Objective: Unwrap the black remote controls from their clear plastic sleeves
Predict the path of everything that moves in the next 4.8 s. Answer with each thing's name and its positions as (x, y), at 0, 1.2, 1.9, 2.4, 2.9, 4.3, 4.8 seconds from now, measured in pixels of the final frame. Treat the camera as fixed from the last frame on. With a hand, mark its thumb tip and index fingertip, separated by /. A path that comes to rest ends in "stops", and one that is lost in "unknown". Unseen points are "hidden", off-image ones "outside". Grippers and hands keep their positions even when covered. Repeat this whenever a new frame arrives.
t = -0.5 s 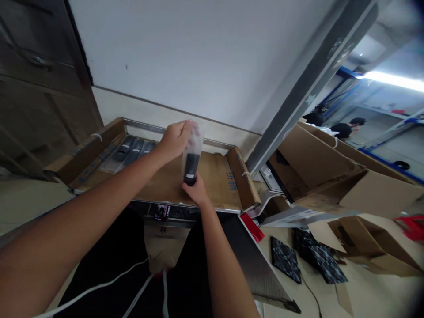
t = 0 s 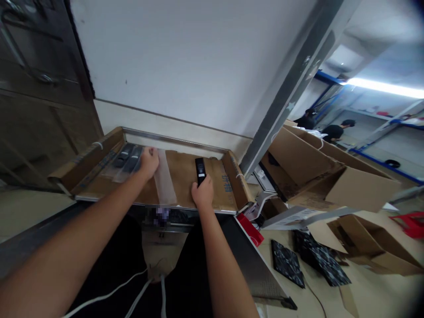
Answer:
black remote control: (201, 172) (221, 173) stops
clear plastic sleeve: (164, 179) (164, 182) (179, 177) (187, 177) (168, 174) stops
black remote control: (143, 156) (143, 156) (143, 156) (143, 156) (143, 156) (143, 156) (151, 160)
left hand: (153, 147)/(154, 149) (153, 162)/(156, 160) (163, 163)/(166, 162) (159, 158)/(158, 156) (159, 160)/(160, 160) (153, 167)/(149, 159) unknown
right hand: (199, 183)/(206, 175) (172, 189)/(174, 194) (198, 179)/(195, 185) (209, 183)/(206, 181) (177, 181)/(178, 180) (184, 181)/(181, 185) (184, 181)/(181, 185)

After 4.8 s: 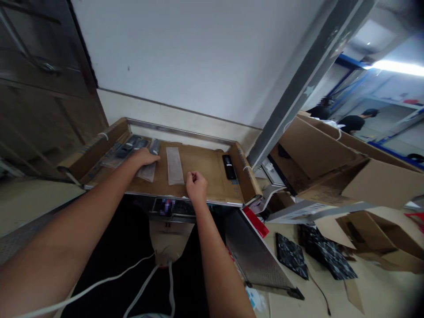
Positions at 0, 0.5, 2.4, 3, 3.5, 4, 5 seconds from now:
black remote control: (157, 152) (173, 155) (220, 164) stops
clear plastic sleeve: (152, 159) (169, 165) (157, 176) (157, 178) (157, 178) (160, 172) (176, 163)
right hand: (189, 173)/(187, 178) (171, 182)/(173, 181) (221, 166)/(220, 166) (221, 172)/(218, 170) (195, 167)/(195, 170) (172, 179)/(172, 183) (204, 167)/(201, 170)

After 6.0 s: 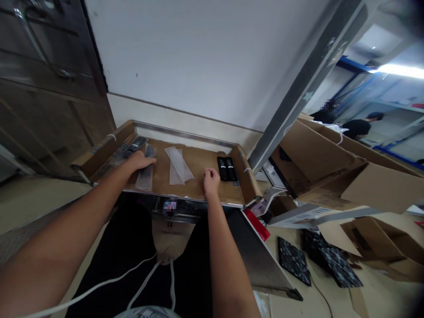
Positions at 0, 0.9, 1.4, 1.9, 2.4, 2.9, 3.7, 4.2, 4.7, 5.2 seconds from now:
black remote control: (148, 155) (195, 161) (210, 165) (213, 164) (214, 163) (214, 163) stops
clear plastic sleeve: (146, 169) (195, 166) (178, 126) (162, 150) (148, 171) (149, 172) (149, 172) (149, 172) (147, 171) (164, 166)
left hand: (158, 158)/(149, 157) (192, 132)/(189, 147) (140, 99)/(157, 105) unknown
right hand: (207, 168)/(204, 171) (190, 180)/(194, 179) (207, 172)/(211, 171) (214, 170)/(219, 163) (216, 168)/(220, 163) (216, 168)/(218, 166) (211, 171)/(216, 171) (211, 172)/(210, 174) (157, 181)/(160, 185) (186, 168)/(184, 173)

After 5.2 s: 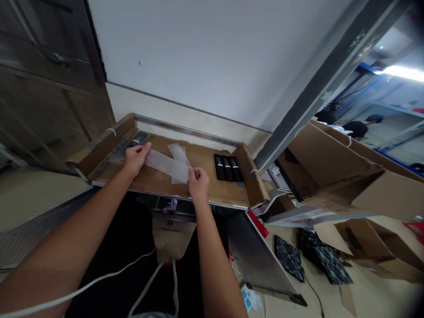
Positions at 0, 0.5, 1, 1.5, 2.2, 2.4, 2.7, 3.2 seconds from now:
clear plastic sleeve: (168, 165) (183, 160) stops
black remote control: (138, 140) (138, 140) (138, 140) (146, 150) (142, 215) (149, 211) (192, 174) (220, 168)
clear plastic sleeve: (123, 155) (123, 155) (123, 155) (142, 160) (147, 226) (154, 224) (199, 181) (242, 133)
left hand: (149, 144)/(148, 154) (143, 142)/(147, 150) (148, 150)/(144, 144) (151, 163)/(138, 164) (117, 209)/(126, 211) unknown
right hand: (191, 169)/(189, 173) (199, 166)/(194, 171) (209, 172)/(203, 171) (202, 170)/(198, 174) (135, 231)/(133, 226) (144, 228)/(135, 220) (184, 196)/(183, 193) (212, 177)/(216, 174)

